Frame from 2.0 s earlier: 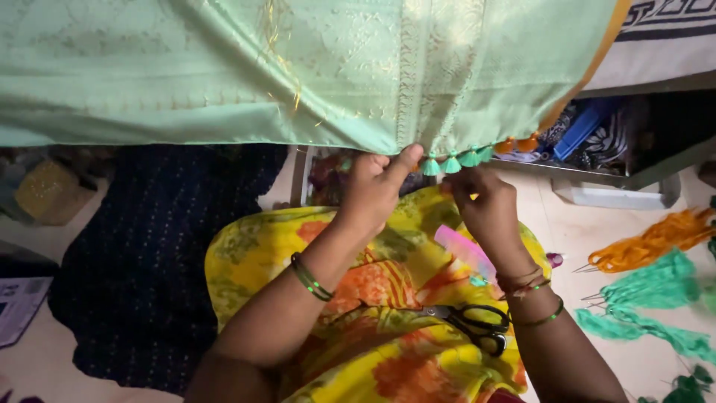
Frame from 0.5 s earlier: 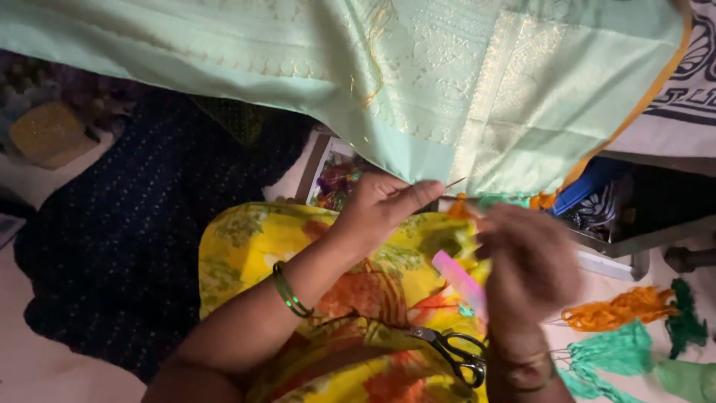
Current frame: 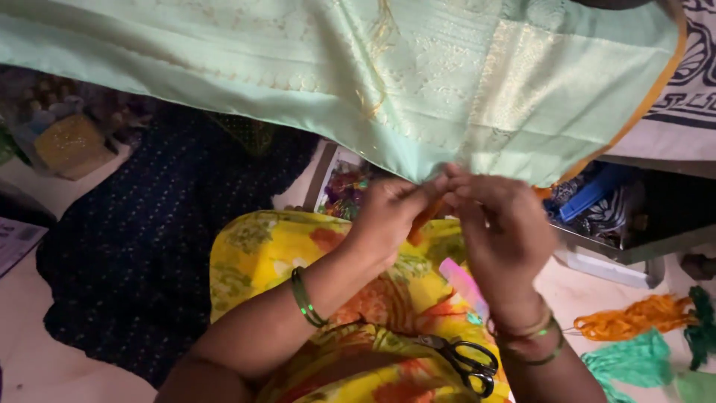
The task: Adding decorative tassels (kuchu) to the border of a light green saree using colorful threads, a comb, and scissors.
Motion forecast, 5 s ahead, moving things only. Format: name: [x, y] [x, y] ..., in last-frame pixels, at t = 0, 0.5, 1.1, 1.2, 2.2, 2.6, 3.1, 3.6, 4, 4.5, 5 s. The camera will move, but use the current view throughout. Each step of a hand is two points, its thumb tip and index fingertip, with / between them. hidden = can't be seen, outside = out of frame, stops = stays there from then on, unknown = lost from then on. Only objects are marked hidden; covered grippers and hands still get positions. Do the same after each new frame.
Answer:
light green saree: [392, 84] [394, 82] [381, 83] [380, 85] [387, 86] [380, 81] [401, 93] [447, 149] [424, 122] [398, 93] [397, 92]
orange thread bundle with needle: [423, 222] [435, 210] [433, 211] [433, 210] [498, 193] [428, 196] [436, 204] [410, 192] [415, 187] [421, 195] [396, 210]
pink comb: [463, 287] [463, 287] [463, 287] [463, 287] [463, 287] [463, 287] [463, 287] [482, 284] [474, 266] [493, 223] [499, 198]
left hand: [439, 181]/[451, 194] [432, 190]/[438, 207] [432, 178]/[454, 176] [432, 176]/[455, 173] [420, 202]/[427, 195] [423, 196]/[435, 195] [428, 179]/[431, 169] [431, 167]/[428, 159] [430, 163]/[428, 153] [428, 166]/[429, 171] [425, 169]/[423, 173]
right hand: [456, 196]/[466, 193] [493, 174]/[510, 173] [507, 158]/[511, 157] [506, 155]/[512, 156] [696, 158]/[625, 168] [447, 252]/[432, 244] [454, 183]/[444, 188] [492, 272]/[492, 262] [491, 278]/[493, 268] [484, 222]/[461, 202] [471, 223]/[468, 211]

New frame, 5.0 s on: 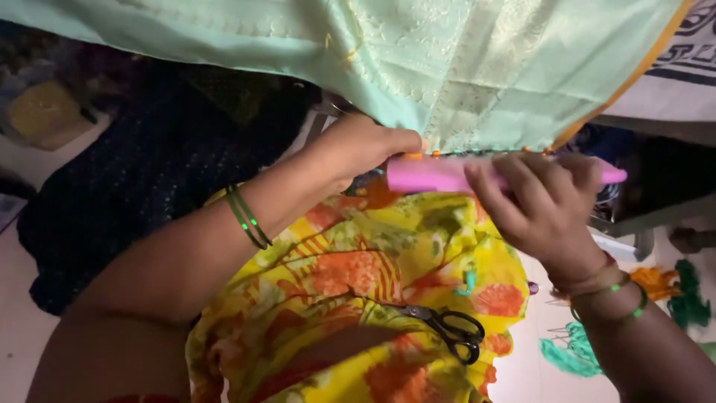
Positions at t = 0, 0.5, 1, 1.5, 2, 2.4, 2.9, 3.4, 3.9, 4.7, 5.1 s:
light green saree: [386, 58] [389, 55] [364, 42] [358, 42] [360, 36] [352, 39] [347, 40] [352, 43] [358, 45] [354, 29] [352, 16]
orange thread bundle with needle: [386, 190] [424, 177] [418, 187] [411, 197] [411, 190] [411, 185] [403, 186] [405, 173] [406, 170] [380, 181] [382, 184]
pink comb: [498, 175] [430, 299] [421, 305] stops
left hand: [417, 145]/[416, 150] [425, 176]/[426, 180] [411, 173]/[393, 161] [412, 160]/[418, 161] [408, 167]/[406, 175] [405, 164]/[411, 172] [400, 153]/[403, 165] [400, 149]/[405, 160] [400, 146]/[405, 156] [402, 166]/[406, 154] [385, 141]/[384, 131]
right hand: [466, 203]/[464, 191] [440, 288]/[433, 265] [417, 151]/[405, 162] [429, 183]/[428, 188] [397, 143]/[393, 139] [503, 232]/[501, 234] [445, 197]/[447, 180] [405, 197]/[419, 183] [398, 209]/[417, 180] [396, 147]/[380, 130] [377, 121]/[368, 108]

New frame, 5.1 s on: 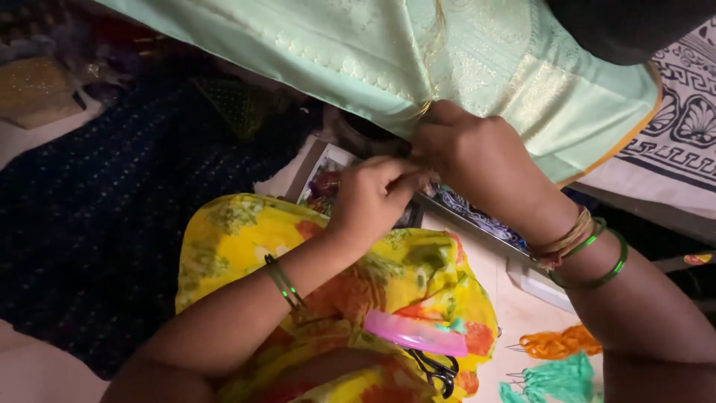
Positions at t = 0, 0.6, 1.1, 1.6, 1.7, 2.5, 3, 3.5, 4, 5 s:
light green saree: [414, 69] [419, 79] [419, 79] [405, 69] [399, 67] [415, 61] [404, 76] [408, 85] stops
orange thread bundle with needle: [408, 216] [410, 221] [435, 196] [420, 193] hidden hidden hidden [417, 206] [419, 202] [441, 187]
left hand: [423, 179]/[421, 170] [426, 200]/[430, 197] [424, 197]/[422, 191] [421, 194]/[421, 188] [418, 195]/[419, 192] [414, 189]/[418, 182] [429, 193]/[425, 188] [427, 173]/[420, 179] [424, 181]/[417, 180] [441, 202]/[435, 197]
right hand: [426, 162]/[421, 150] [450, 198]/[452, 182] [459, 219]/[443, 202] [443, 187]/[437, 172] [438, 199]/[435, 182] [426, 171]/[424, 158] [447, 189]/[446, 189] [447, 188]/[441, 189] [442, 189]/[442, 191] [447, 191]/[448, 193]

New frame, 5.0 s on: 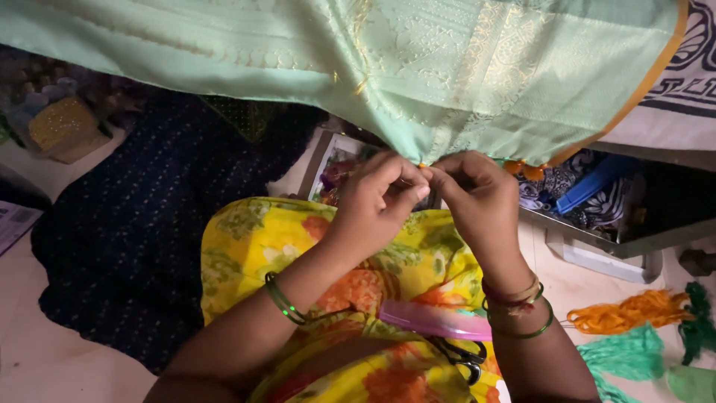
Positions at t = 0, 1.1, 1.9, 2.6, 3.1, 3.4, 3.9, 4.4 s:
light green saree: [375, 67] [368, 71] [376, 69] [383, 71] [390, 75] [384, 75] [381, 84] [382, 89]
orange thread bundle with needle: [423, 170] hidden [409, 184] [411, 199] [412, 210] [418, 183] [417, 187] [409, 220]
left hand: [422, 187]/[415, 182] [410, 190]/[411, 180] [416, 211]/[418, 199] [413, 180]/[445, 158] [417, 182]/[415, 178] [411, 165]/[402, 166] [427, 200]/[425, 193] [407, 183]/[409, 178]
right hand: [432, 174]/[434, 175] [435, 190]/[429, 175] [429, 198]/[432, 193] [440, 198]/[441, 188] [448, 194]/[441, 184] [454, 193]/[436, 178] [450, 201]/[447, 194] [427, 190]/[415, 173]

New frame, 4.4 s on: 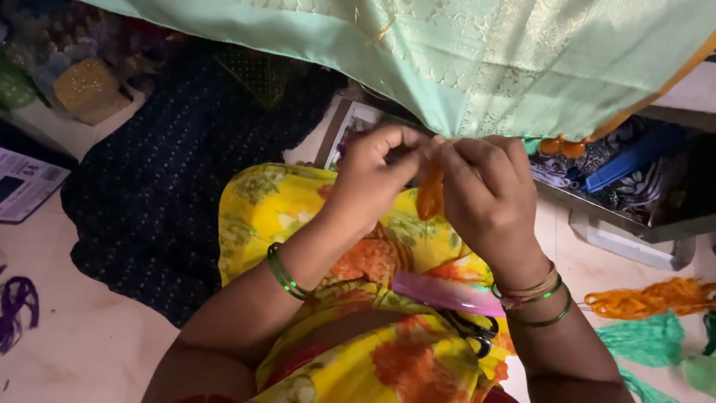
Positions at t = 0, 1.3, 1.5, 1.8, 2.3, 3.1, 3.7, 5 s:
light green saree: [408, 47] [416, 35] [410, 32] [409, 32] [414, 20] stops
orange thread bundle with needle: [430, 193] [443, 191] [446, 191] [444, 170] [427, 170] [441, 152] [439, 152] [426, 155]
black-handled scissors: [469, 328] [469, 328] [469, 328] [469, 328] [469, 328] [483, 334] [519, 275] [528, 172]
thin gold thread strand: hidden [476, 169] [481, 159] [461, 157] [435, 145] [441, 132] [445, 122] hidden
left hand: [429, 154]/[432, 149] [465, 168]/[461, 160] [455, 159]/[451, 153] [437, 142]/[435, 142] [431, 159]/[425, 157] [446, 133]/[438, 131] [436, 124]/[429, 127] [432, 138]/[443, 145]
right hand: [451, 161]/[439, 141] [479, 173]/[478, 161] [495, 166]/[500, 163] [489, 164]/[501, 168] [451, 269]/[448, 261] [499, 360]/[495, 336] [520, 345]/[527, 331] [534, 233]/[580, 208]

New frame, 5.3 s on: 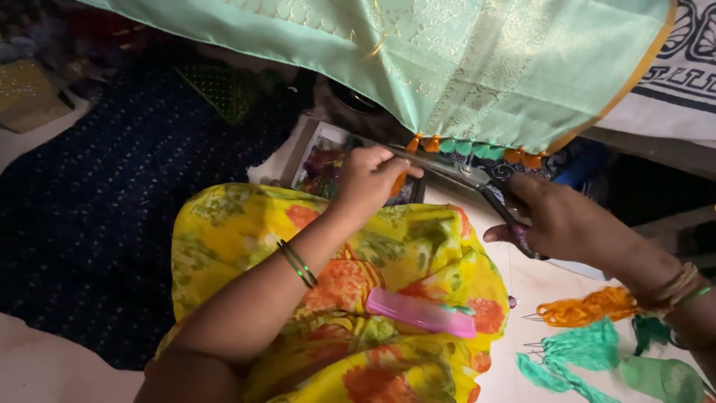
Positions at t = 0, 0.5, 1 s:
orange thread bundle with needle: [399, 179] [364, 188] [426, 242]
black-handled scissors: [479, 184] [490, 260] [422, 334]
left hand: [405, 163]/[415, 168] [371, 168]/[378, 170] [426, 213]/[438, 219]
right hand: [484, 239]/[515, 202] [501, 304]/[505, 279] [417, 278]/[413, 255]

